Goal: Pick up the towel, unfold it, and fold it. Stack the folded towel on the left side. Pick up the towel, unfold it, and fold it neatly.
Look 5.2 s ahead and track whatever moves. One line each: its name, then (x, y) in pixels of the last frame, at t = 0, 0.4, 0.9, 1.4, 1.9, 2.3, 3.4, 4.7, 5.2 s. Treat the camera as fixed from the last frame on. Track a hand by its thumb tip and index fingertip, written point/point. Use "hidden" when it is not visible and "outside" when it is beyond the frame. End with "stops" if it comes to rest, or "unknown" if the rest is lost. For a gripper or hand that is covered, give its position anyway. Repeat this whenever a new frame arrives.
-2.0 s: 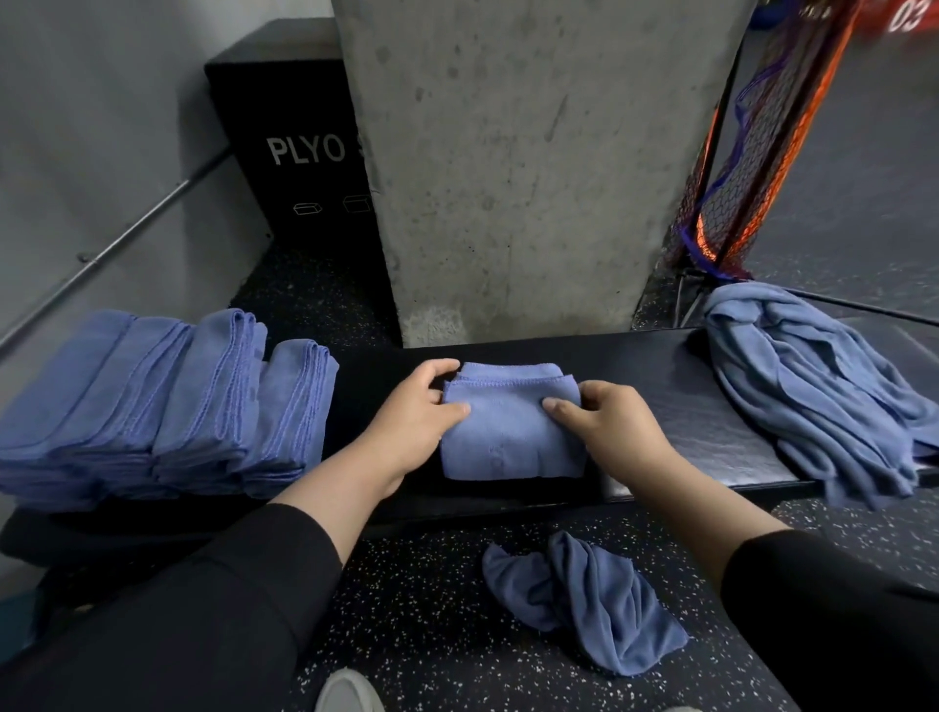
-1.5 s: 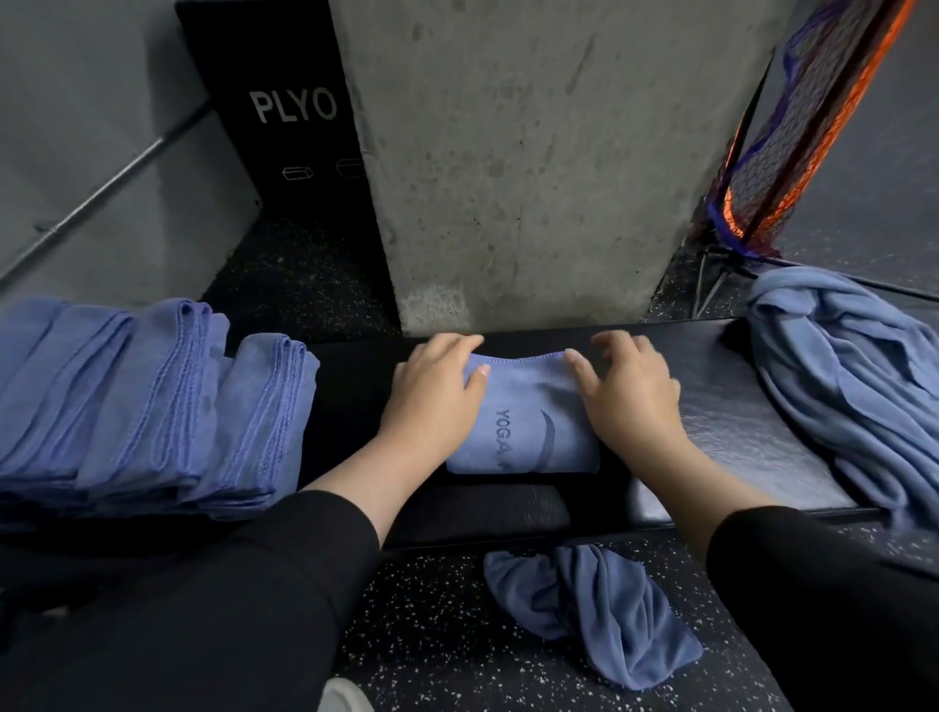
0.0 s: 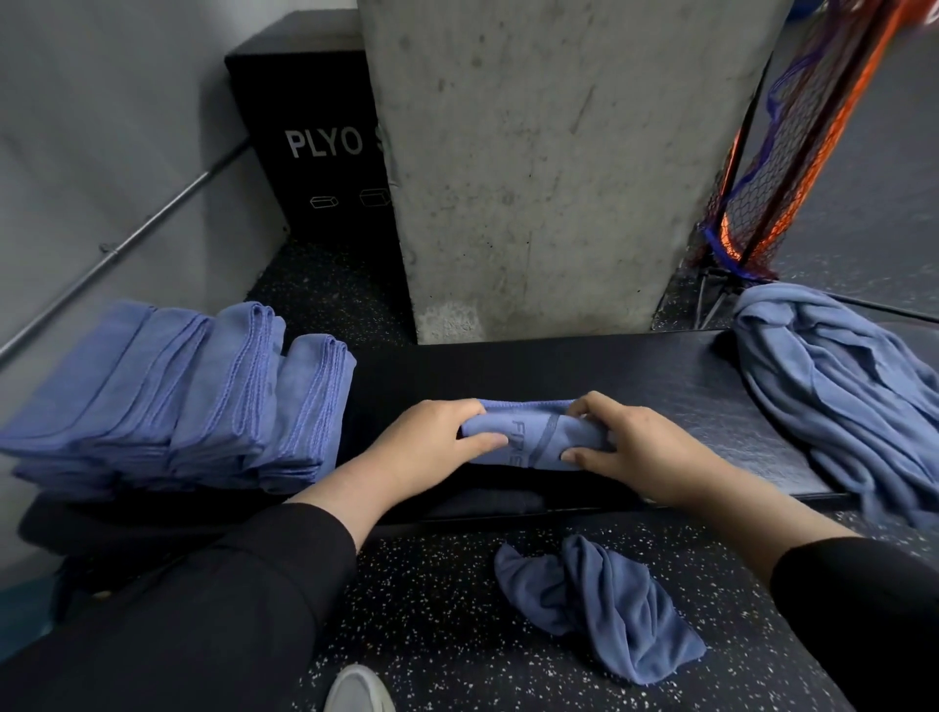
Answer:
blue microfiber towel: (531, 435) (528, 431) (529, 423) (507, 377) (344, 329) (148, 317) (70, 333) (65, 356) (65, 356)
left hand: (502, 437)/(474, 446) (498, 412)/(496, 395) (511, 456)/(496, 385) (490, 400)/(466, 368) (286, 344)/(279, 331) (69, 355)/(98, 375) (18, 358)/(3, 336) (297, 339)/(304, 368) (555, 569)/(553, 555)
right hand: (566, 457)/(575, 426) (565, 413)/(560, 412) (565, 445)/(559, 405) (534, 312)/(527, 330) (377, 277)/(380, 291) (152, 243)/(176, 263) (78, 258)/(114, 250) (323, 304)/(339, 347) (634, 568)/(636, 565)

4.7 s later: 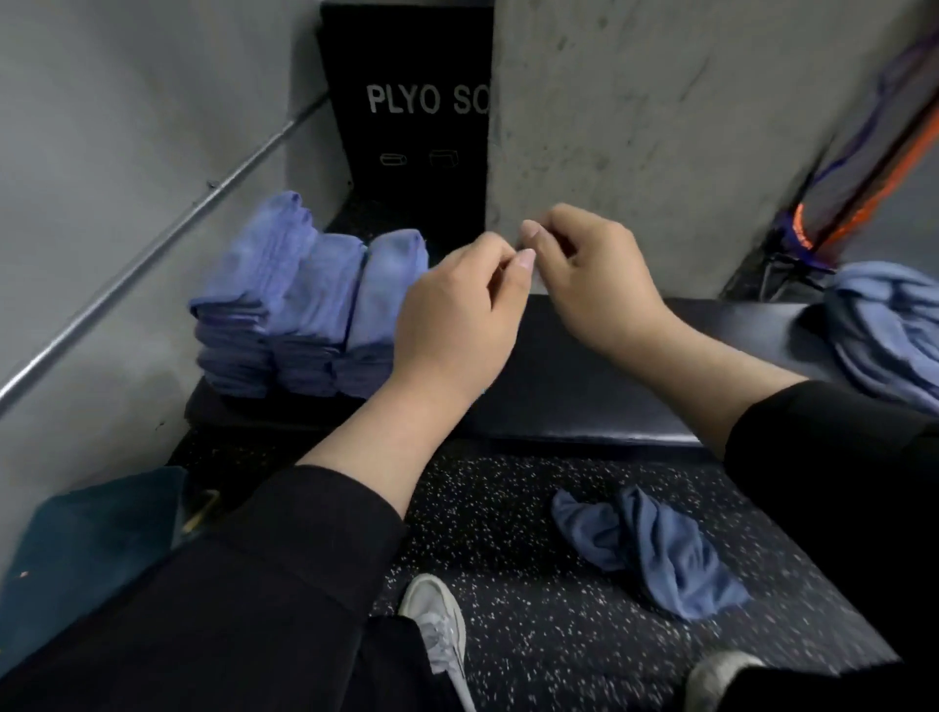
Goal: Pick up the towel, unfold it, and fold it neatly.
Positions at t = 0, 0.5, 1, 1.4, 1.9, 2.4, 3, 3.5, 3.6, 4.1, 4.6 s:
blue microfiber towel: (653, 548) (653, 548) (646, 547) (649, 541) (626, 537) (659, 370) (618, 405) (631, 404) (632, 405) (630, 400) (627, 394)
left hand: (521, 248)/(507, 278) (649, 498)/(643, 489) (608, 517)/(594, 504) (603, 513)/(594, 504) (680, 537)/(657, 526) (698, 290)/(697, 295) (595, 296)/(611, 276) (685, 324)/(680, 285) (693, 322)/(677, 297) (654, 265)/(638, 299) (681, 262)/(684, 277)
right hand: (528, 225)/(539, 262) (717, 508)/(716, 508) (653, 563)/(656, 553) (654, 501)/(661, 517) (689, 487)/(677, 497) (863, 207)/(833, 218) (617, 365)/(623, 339) (698, 284)/(679, 327) (704, 285)/(671, 316) (658, 337)/(656, 344) (672, 341)/(687, 346)

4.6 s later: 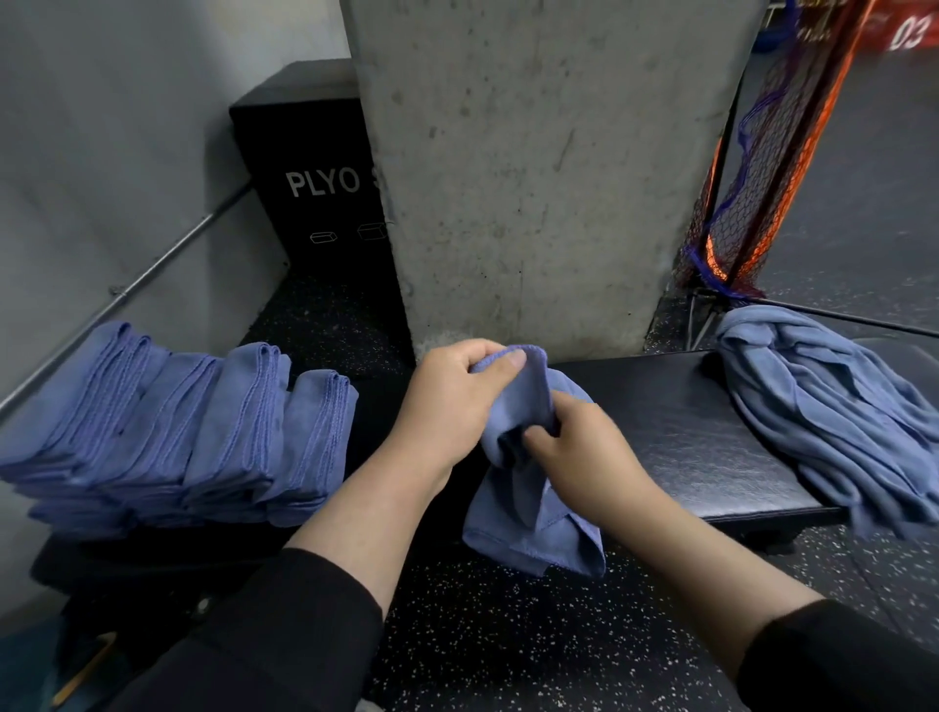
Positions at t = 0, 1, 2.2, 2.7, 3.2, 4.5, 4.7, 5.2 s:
blue microfiber towel: (528, 473) (539, 439) (555, 450) (556, 450) (552, 452) (542, 441) (540, 444) (546, 475)
left hand: (516, 353)/(523, 368) (507, 396)/(512, 386) (552, 457)/(544, 458) (465, 444)/(454, 465) (498, 459)/(497, 443) (455, 500)/(452, 500) (448, 505)/(436, 514) (432, 511)/(407, 532)
right hand: (531, 431)/(537, 440) (580, 401)/(593, 381) (593, 433)/(593, 448) (627, 434)/(638, 403) (604, 499)/(604, 479) (637, 511)/(634, 507) (667, 505)/(670, 505) (668, 497)/(696, 518)

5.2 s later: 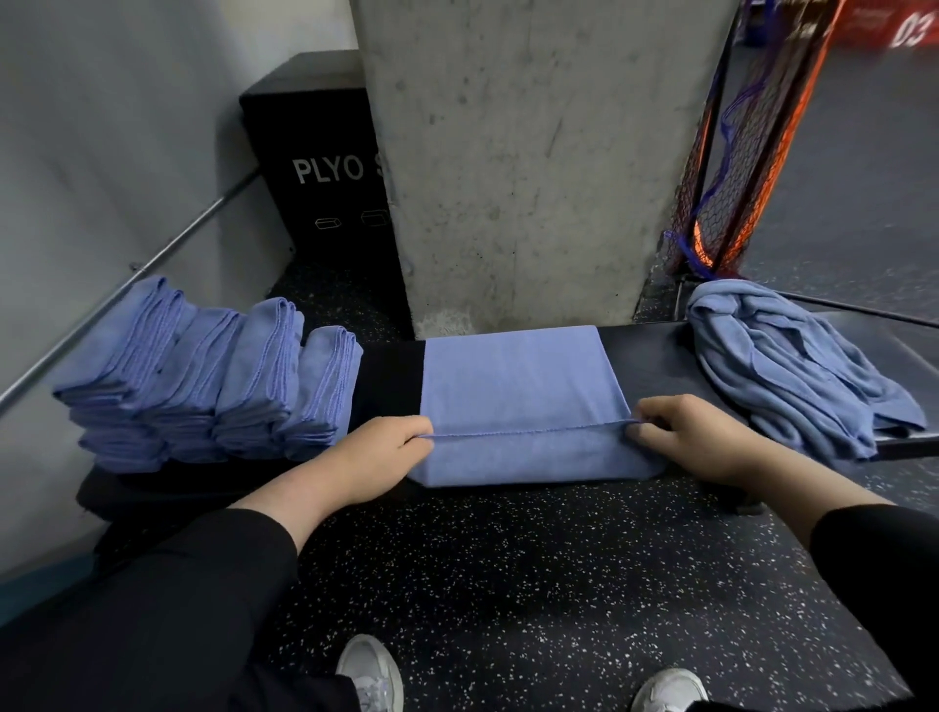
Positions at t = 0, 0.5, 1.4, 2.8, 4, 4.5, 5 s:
blue microfiber towel: (525, 411) (526, 408) (522, 420) (522, 428) (534, 437) (525, 421) (534, 378)
left hand: (427, 442)/(405, 456) (419, 359)/(414, 382) (438, 396)/(427, 411) (439, 379)/(427, 394) (429, 354)/(438, 337) (434, 343)/(438, 345) (396, 291)/(385, 302)
right hand: (629, 432)/(651, 446) (619, 359)/(621, 375) (600, 388)/(608, 402) (608, 369)/(605, 384) (584, 348)/(588, 343) (607, 333)/(611, 328) (661, 264)/(690, 272)

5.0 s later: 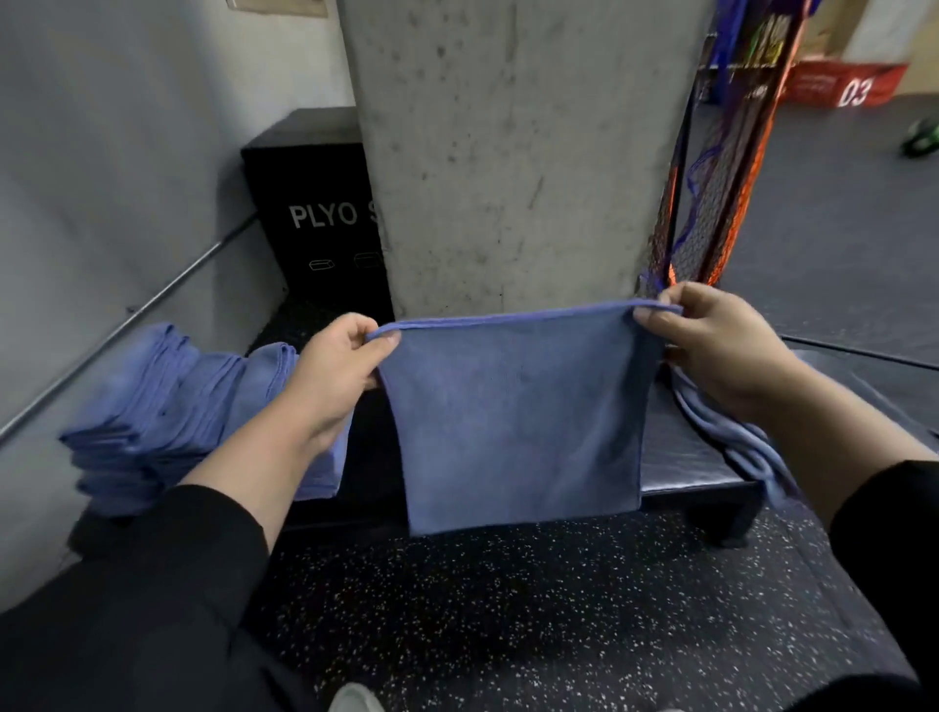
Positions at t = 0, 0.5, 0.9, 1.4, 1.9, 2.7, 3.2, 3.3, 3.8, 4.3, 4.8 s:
blue microfiber towel: (521, 418) (519, 408) (531, 436) (518, 430) (521, 430) (520, 424) (527, 468) (526, 464) (520, 457) (520, 456) (517, 440)
left hand: (393, 338)/(383, 349) (343, 320)/(336, 328) (385, 339)/(381, 341) (494, 454)/(489, 420) (481, 465)/(474, 427) (429, 480)/(425, 483) (419, 439)/(419, 461) (419, 426)/(427, 441) (430, 406)/(419, 407) (492, 457)/(493, 421) (487, 455)/(491, 424)
right hand: (632, 314)/(657, 322) (674, 285)/(699, 284) (636, 294)/(643, 293) (532, 449)/(546, 418) (569, 456)/(561, 445) (625, 471)/(615, 469) (633, 432)/(638, 451) (626, 420)/(629, 438) (591, 401)/(608, 404) (523, 450)/(540, 420) (526, 427)/(530, 407)

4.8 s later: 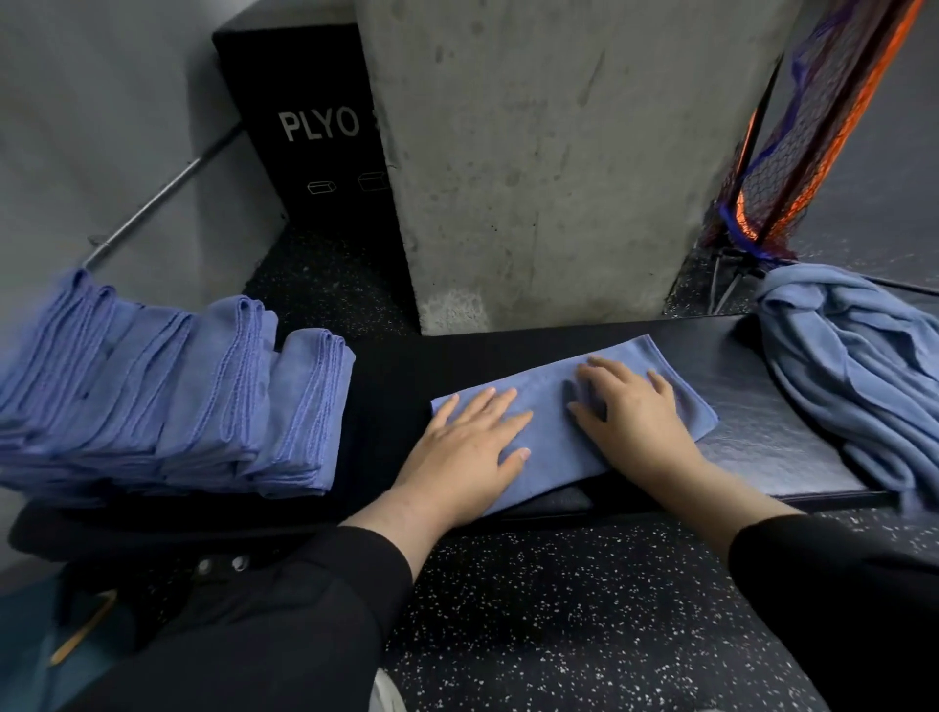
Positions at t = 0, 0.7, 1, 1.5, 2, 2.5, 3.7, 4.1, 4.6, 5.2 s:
blue microfiber towel: (560, 421) (567, 401) (565, 403) (573, 393) (573, 423) (548, 440) (557, 442) (564, 439) (563, 413) (564, 407)
left hand: (522, 443)/(526, 400) (492, 449)/(501, 430) (471, 440)/(474, 441) (525, 488)/(518, 435) (515, 420)/(495, 438) (495, 416)/(490, 368) (528, 469)/(520, 412) (524, 461)/(516, 446) (525, 394)/(513, 371) (541, 438)/(534, 377)
right hand: (572, 404)/(577, 377) (577, 398)/(586, 411) (557, 531)/(551, 478) (566, 479)/(569, 476) (602, 480)/(599, 450) (593, 408)/(609, 433) (592, 524)/(583, 452) (612, 466)/(628, 458) (606, 411)/(606, 397) (606, 428)/(607, 388)

